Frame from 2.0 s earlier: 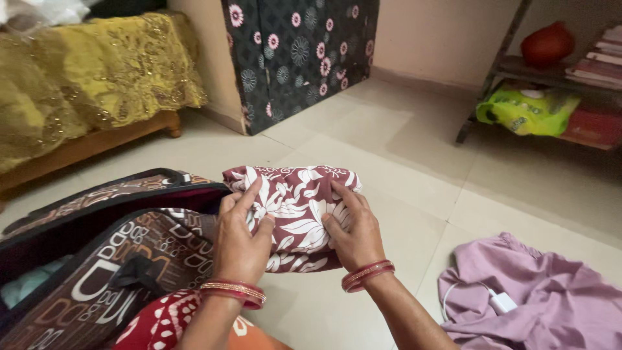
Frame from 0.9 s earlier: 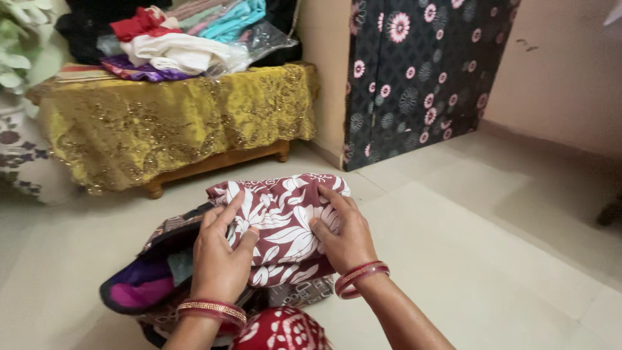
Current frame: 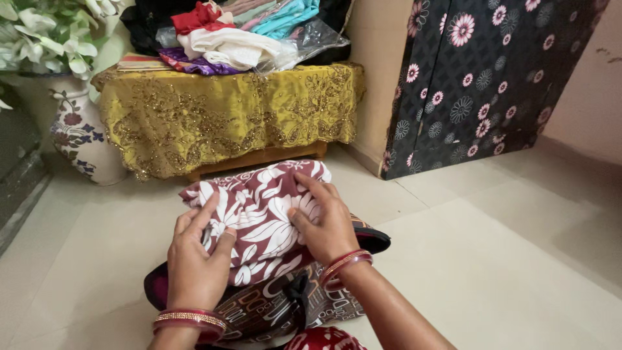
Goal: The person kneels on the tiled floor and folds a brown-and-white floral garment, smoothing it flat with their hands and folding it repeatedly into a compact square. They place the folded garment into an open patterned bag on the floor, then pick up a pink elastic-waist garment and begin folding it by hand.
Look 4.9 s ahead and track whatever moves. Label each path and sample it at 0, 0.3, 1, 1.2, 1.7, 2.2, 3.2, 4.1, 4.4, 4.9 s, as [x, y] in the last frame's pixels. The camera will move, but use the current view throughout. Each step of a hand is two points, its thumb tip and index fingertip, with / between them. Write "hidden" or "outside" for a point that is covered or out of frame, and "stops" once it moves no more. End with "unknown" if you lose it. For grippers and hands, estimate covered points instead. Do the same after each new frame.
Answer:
brown-and-white floral garment: [260, 220] [254, 236] [245, 267] [241, 270] [239, 231] [245, 247] [237, 264] [252, 259] [246, 262] [266, 250]
brown letter-patterned bag: [267, 297] [267, 297] [267, 297] [267, 297] [267, 297] [267, 297] [267, 272] [267, 269] [271, 267] [264, 259]
left hand: [233, 230]/[215, 195] [227, 243]/[213, 213] [226, 266]/[222, 238] [226, 269]/[225, 242] [220, 268]/[221, 237] [215, 292]/[224, 282] [211, 243]/[211, 237] [256, 266]/[249, 241] [255, 309]/[245, 266] [275, 267]/[253, 229]
right hand: [291, 213]/[298, 174] [283, 224]/[286, 194] [271, 249]/[274, 233] [269, 257]/[271, 234] [278, 232]/[267, 202] [276, 237]/[265, 221] [290, 231]/[280, 216] [265, 207]/[272, 205] [268, 211]/[274, 206] [268, 211]/[274, 215]

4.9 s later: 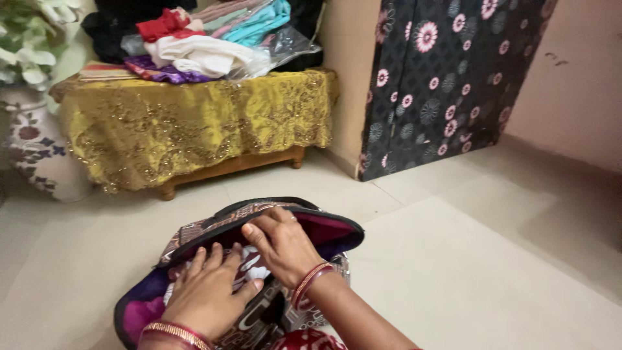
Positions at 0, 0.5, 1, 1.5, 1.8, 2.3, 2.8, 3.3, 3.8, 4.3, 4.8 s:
brown-and-white floral garment: [245, 267] [234, 278] [234, 278] hidden hidden hidden hidden hidden hidden hidden hidden
brown letter-patterned bag: [243, 277] [265, 257] [400, 265] stops
left hand: [256, 283]/[232, 245] [326, 279]/[303, 228] [433, 292]/[415, 247] [518, 323]/[503, 274] outside/[539, 303] outside/[593, 336] outside/[590, 337] outside outside outside outside
right hand: [246, 227]/[253, 230] [327, 237]/[324, 236] [457, 269]/[464, 250] [549, 314]/[561, 294] outside/[621, 333] outside outside outside outside outside outside

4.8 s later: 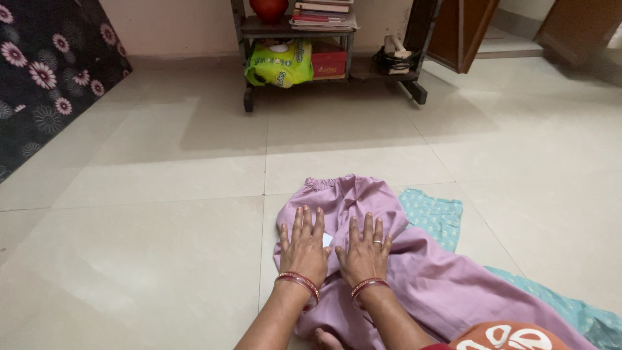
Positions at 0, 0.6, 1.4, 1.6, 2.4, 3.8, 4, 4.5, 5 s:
pink elastic-waist pants: [389, 261] [370, 248] [347, 244] [344, 248] [253, 234] [88, 291] [35, 290] outside outside
white charger with cable: [327, 239] [327, 239] [327, 239] [327, 239] [327, 239] [327, 239] [327, 239] [327, 239] [292, 262]
left hand: [329, 248]/[318, 209] [331, 255]/[320, 216] [310, 228]/[303, 207] [283, 226]/[290, 215] [231, 215]/[237, 197] [28, 266]/[73, 253] [30, 292]/[75, 251] [49, 302]/[37, 270] outside
right hand: [337, 249]/[355, 217] [373, 253]/[370, 244] [296, 227]/[292, 195] [298, 244]/[298, 197] [232, 199]/[221, 195] [185, 270]/[166, 254] [133, 245]/[108, 227] [48, 268]/[25, 249] [204, 300]/[206, 274]

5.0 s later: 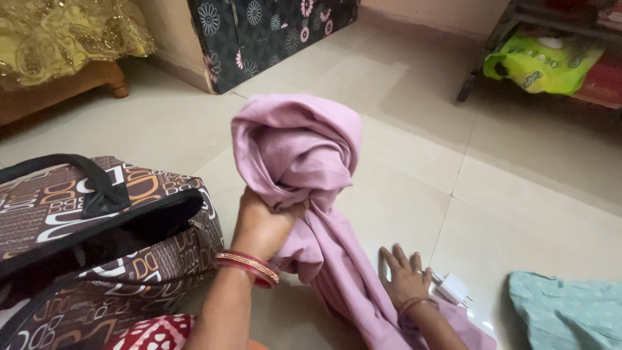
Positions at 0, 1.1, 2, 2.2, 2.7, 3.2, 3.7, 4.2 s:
pink elastic-waist pants: [311, 204] [320, 223] [364, 258] [366, 257] [362, 253] [361, 247] [368, 251] [372, 249]
white charger with cable: [453, 289] [556, 322] stops
left hand: [307, 199]/[287, 178] [312, 209]/[288, 187] [362, 292]/[343, 224] [349, 265]/[342, 235] [345, 237]/[345, 223] [392, 275]/[379, 244] [349, 252]/[357, 240] [367, 248]/[371, 232]
right hand: [378, 272]/[384, 250] [444, 258]/[467, 241] [393, 255]/[386, 244] [394, 250]/[385, 244] [386, 258]/[392, 235] [397, 225]/[407, 225] [405, 218]/[415, 207] [382, 259]/[383, 230]

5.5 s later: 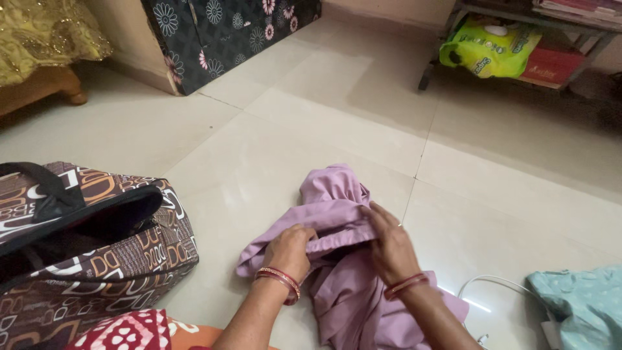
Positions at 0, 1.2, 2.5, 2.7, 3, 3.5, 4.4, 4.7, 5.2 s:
pink elastic-waist pants: [342, 258] [347, 200] [336, 203] [333, 202] [321, 208] [322, 201] [292, 222] [304, 221] [326, 209]
left hand: [298, 252]/[313, 239] [229, 163]/[232, 138] [232, 157]/[221, 142] [222, 140]/[210, 135] [208, 136]/[192, 144] [220, 132]/[210, 135] [254, 147]/[242, 143] [261, 155]/[244, 151] [257, 195]/[240, 187]
right hand: [379, 237]/[363, 207] [424, 166]/[422, 151] [409, 155]/[416, 139] [417, 144]/[424, 134] [378, 155]/[383, 146] [399, 132]/[401, 131] [254, 171]/[263, 157] [286, 193]/[287, 185] [369, 136]/[371, 133]

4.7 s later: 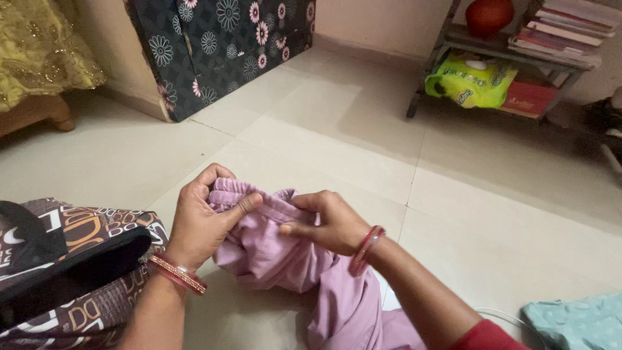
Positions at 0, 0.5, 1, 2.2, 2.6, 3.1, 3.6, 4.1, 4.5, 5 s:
pink elastic-waist pants: [301, 262] [324, 249] [330, 260] [340, 249] [339, 249] [328, 238] [326, 210] [313, 213] [318, 246] [313, 243]
left hand: [258, 196]/[241, 192] [253, 234]/[236, 225] [221, 213]/[216, 199] [247, 187]/[264, 180] [245, 189]/[261, 182] [241, 172]/[236, 166] [206, 142]/[202, 139] [235, 154]/[202, 142] [309, 224]/[289, 173] [282, 182]/[278, 185]
right hand: [283, 233]/[284, 224] [364, 176]/[366, 172] [379, 209]/[375, 186] [397, 212]/[396, 203] [396, 211]/[396, 202] [393, 199]/[394, 195] [400, 152]/[404, 151] [380, 164]/[383, 152] [330, 209]/[332, 190] [317, 205]/[321, 201]

